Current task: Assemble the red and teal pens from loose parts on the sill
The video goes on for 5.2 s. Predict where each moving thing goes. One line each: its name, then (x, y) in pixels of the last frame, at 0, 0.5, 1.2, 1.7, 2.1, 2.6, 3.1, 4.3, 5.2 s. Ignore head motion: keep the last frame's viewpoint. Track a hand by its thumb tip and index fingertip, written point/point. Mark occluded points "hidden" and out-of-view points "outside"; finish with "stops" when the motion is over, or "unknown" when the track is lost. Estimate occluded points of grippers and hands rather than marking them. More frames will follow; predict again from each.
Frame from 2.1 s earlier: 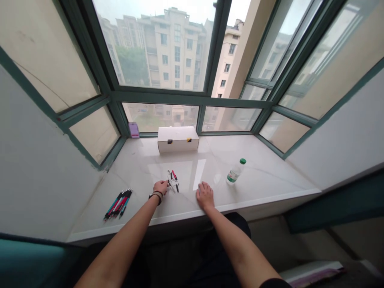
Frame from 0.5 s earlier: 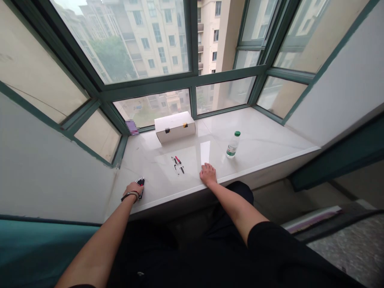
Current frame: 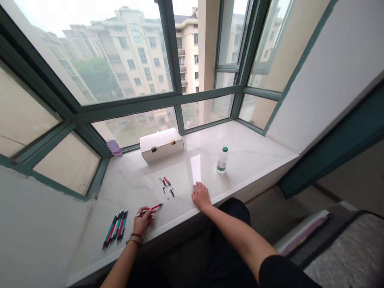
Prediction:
red pen with black grip: (150, 210) (151, 202) (151, 225) (129, 280) (132, 278) (136, 261) (141, 266) (135, 265) (132, 270)
left hand: (152, 208)/(149, 210) (149, 201)/(155, 202) (151, 235)/(156, 222) outside/(136, 265) (124, 286)/(136, 259) (136, 262)/(138, 256) (140, 269)/(142, 255) (135, 266)/(137, 260) (132, 272)/(134, 268)
right hand: (194, 192)/(194, 187) (196, 191)/(193, 182) (163, 209)/(168, 225) (153, 262)/(162, 281) (155, 267)/outside (164, 253)/(167, 274) (162, 257)/(164, 274) (159, 251)/(160, 272) (157, 261)/(160, 273)

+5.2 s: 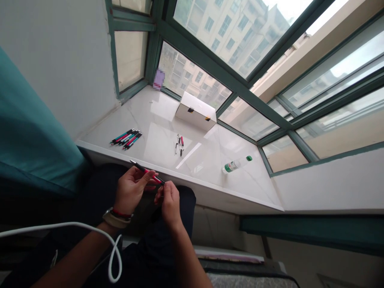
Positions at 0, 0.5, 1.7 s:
red pen with black grip: (148, 173) (145, 170) (163, 185)
left hand: (154, 173)/(149, 173) (149, 167)/(148, 168) (167, 184)/(169, 179)
right hand: (167, 183)/(161, 192) (173, 174)/(172, 175) (174, 169)/(174, 183)

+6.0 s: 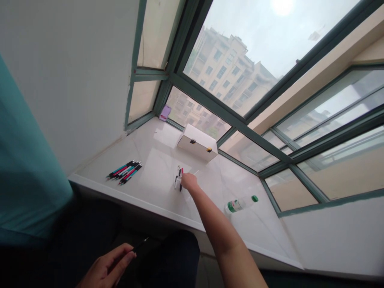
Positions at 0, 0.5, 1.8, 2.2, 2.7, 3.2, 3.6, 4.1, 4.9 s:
red pen with black grip: (131, 251) (132, 248) (138, 261) (141, 263) outside (147, 278) (150, 277) (149, 282) (149, 277)
left hand: (135, 253)/(135, 262) (138, 251)/(138, 259) (143, 262)/(146, 261) (145, 271)/(145, 279) (140, 280)/outside (150, 278)/outside (156, 282)/outside (152, 285)/outside (156, 283)/(160, 287)
right hand: (184, 182)/(183, 180) (185, 180)/(185, 179) (147, 241)/(159, 260) (150, 250)/(163, 262) (150, 283)/(159, 280) (156, 268)/(159, 265) (160, 267)/(163, 265) (161, 280)/(161, 266) (159, 267)/(159, 269)

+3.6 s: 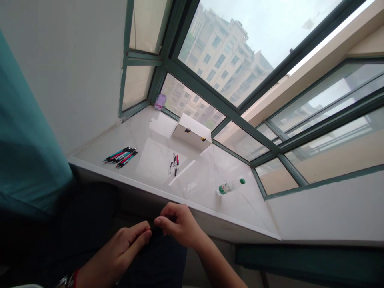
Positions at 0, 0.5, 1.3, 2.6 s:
red pen with black grip: (148, 231) (147, 234) (147, 231) (136, 220)
left hand: (152, 234)/(145, 249) (149, 236)/(144, 251) (152, 233)/(156, 239) (142, 216)/(146, 221)
right hand: (155, 223)/(158, 224) (156, 232)/(156, 223) (155, 224)/(155, 227) (153, 210)/(153, 205)

